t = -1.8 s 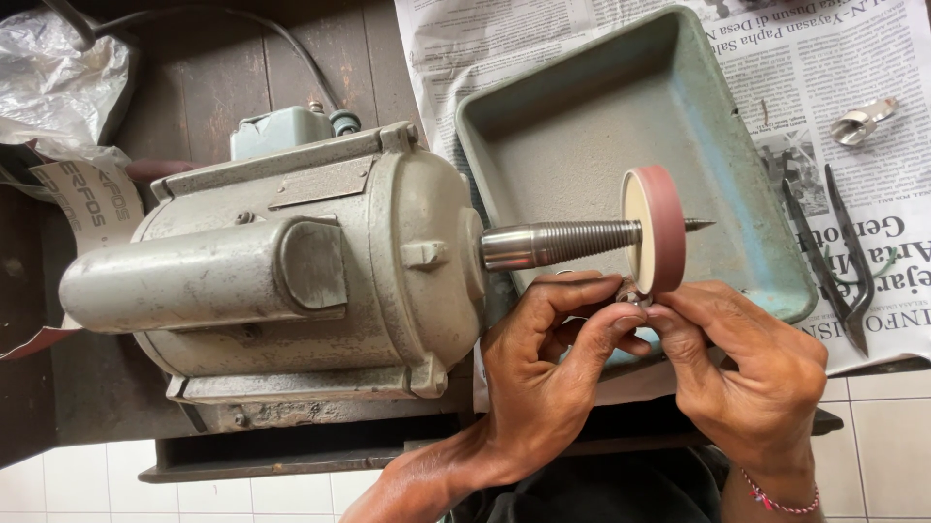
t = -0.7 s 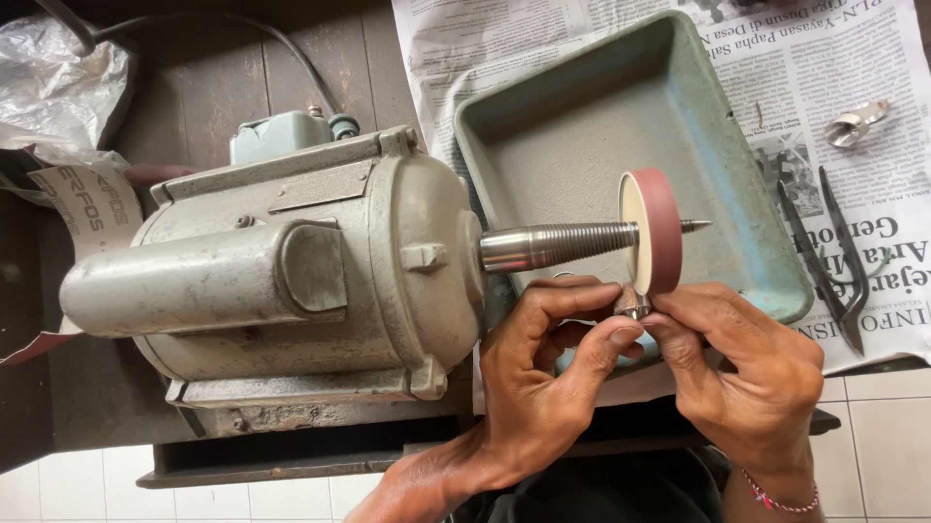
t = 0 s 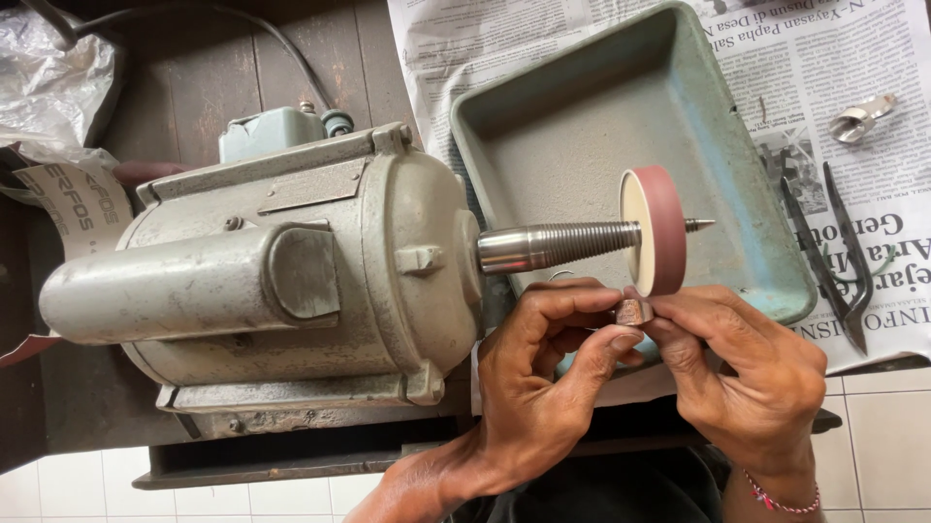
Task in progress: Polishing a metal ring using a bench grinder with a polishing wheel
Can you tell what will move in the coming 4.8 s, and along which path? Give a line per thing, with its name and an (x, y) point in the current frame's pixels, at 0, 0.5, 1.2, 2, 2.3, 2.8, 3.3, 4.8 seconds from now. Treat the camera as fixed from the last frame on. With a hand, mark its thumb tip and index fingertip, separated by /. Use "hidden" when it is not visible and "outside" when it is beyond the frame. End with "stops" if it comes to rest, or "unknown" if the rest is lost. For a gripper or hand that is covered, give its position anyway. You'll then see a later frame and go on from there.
left hand: (627, 336)/(614, 301) (625, 329)/(611, 299) (625, 325)/(614, 297) (629, 320)/(614, 293) (628, 321)/(616, 293) (628, 317)/(612, 290) (627, 332)/(619, 297) (634, 317)/(611, 294)

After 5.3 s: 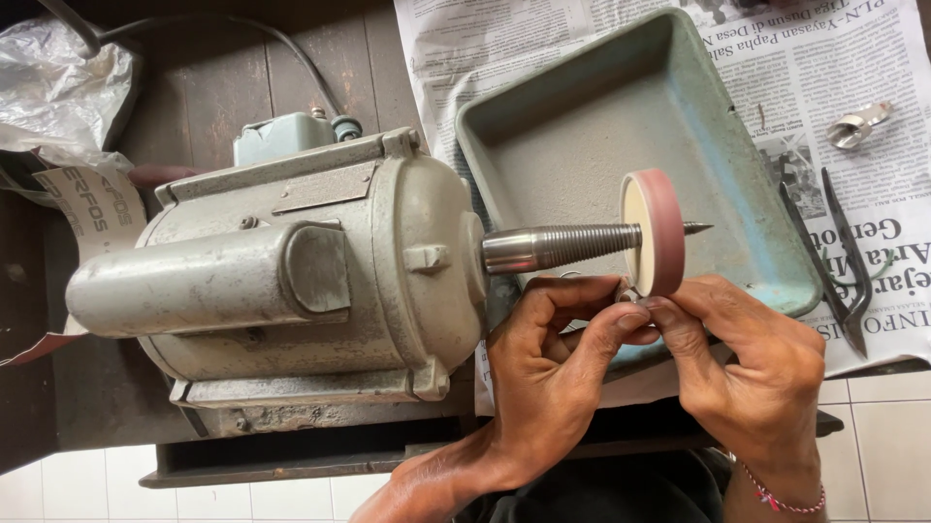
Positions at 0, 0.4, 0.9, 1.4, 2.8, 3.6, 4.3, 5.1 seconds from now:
silver metal ring: (631, 295) (638, 302) (639, 299) (637, 297) (640, 302) (633, 295) (654, 336) (650, 337)
left hand: (629, 313)/(609, 293) (621, 318)/(622, 284) (628, 317)/(621, 290) (623, 310)/(618, 287) (626, 318)/(615, 298) (622, 310)/(616, 289) (645, 362)/(645, 310) (646, 360)/(639, 311)
right hand: (660, 297)/(649, 306) (660, 306)/(655, 306) (662, 306)/(659, 305) (658, 304)/(655, 304) (657, 308)/(659, 307) (655, 304)/(648, 304) (673, 347)/(678, 339) (669, 344)/(669, 334)

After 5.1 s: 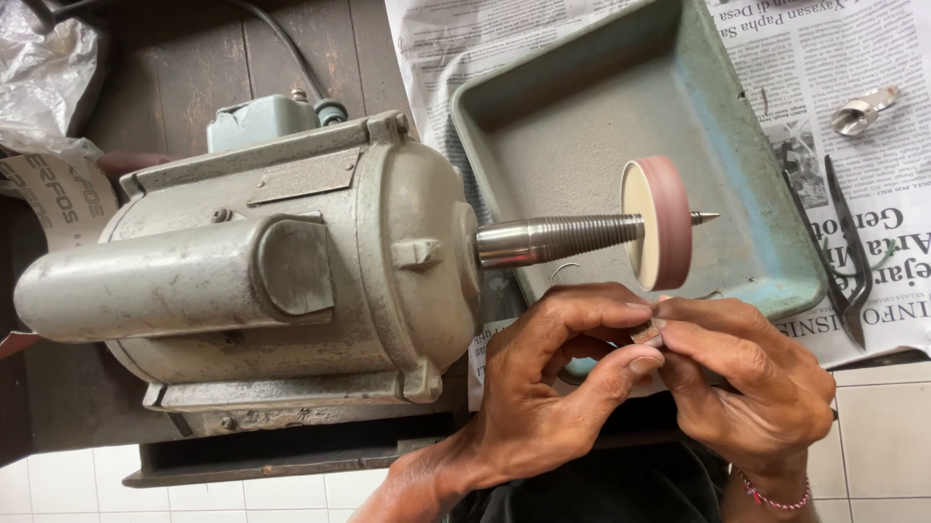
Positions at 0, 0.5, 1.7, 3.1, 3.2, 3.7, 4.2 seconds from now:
silver metal ring: (649, 334) (654, 337) (643, 308) (641, 293) stops
left hand: (646, 359)/(639, 309) (654, 364)/(642, 311) (625, 329)/(622, 295) (623, 302)/(619, 281) stops
right hand: (668, 341)/(668, 330) (673, 332)/(672, 318) (659, 323)/(670, 301) (655, 290)/(666, 292) stops

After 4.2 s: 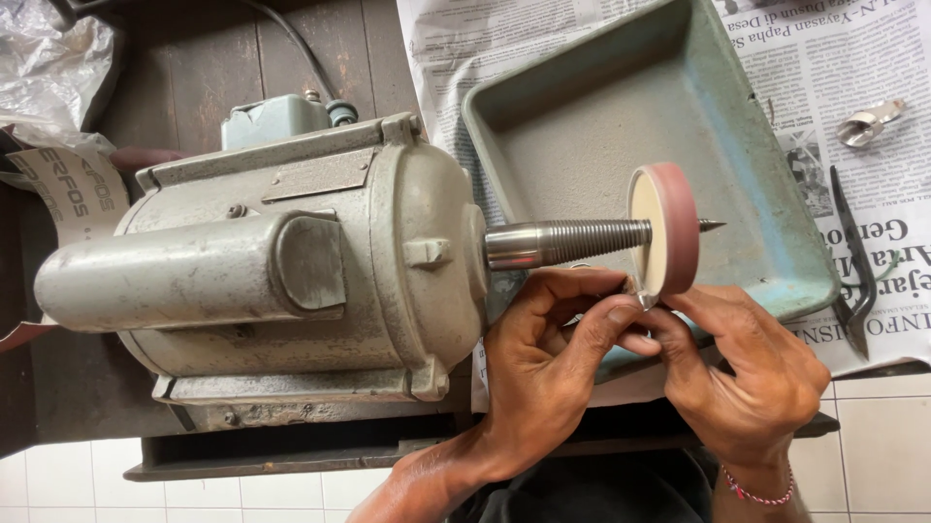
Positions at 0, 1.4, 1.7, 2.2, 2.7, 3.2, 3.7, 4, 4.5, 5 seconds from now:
silver metal ring: (642, 296) (646, 306) (646, 318) (639, 316) (647, 315) (653, 326) (645, 313) (636, 299) (632, 290) (635, 289)
left hand: (625, 306)/(618, 285) (628, 322)/(623, 294) (648, 345)/(628, 303) (648, 343)/(627, 298) (634, 340)/(630, 302) (641, 345)/(632, 309) (637, 337)/(630, 300) (627, 316)/(624, 292) (621, 306)/(620, 281) (625, 303)/(620, 279)
right hand: (663, 292)/(666, 295) (663, 309)/(674, 305) (671, 315)/(672, 312) (672, 328)/(666, 330) (671, 321)/(678, 303) (678, 331)/(683, 305) (668, 314)/(670, 306) (655, 304)/(665, 303) (657, 294)/(658, 294) (659, 289)/(659, 292)

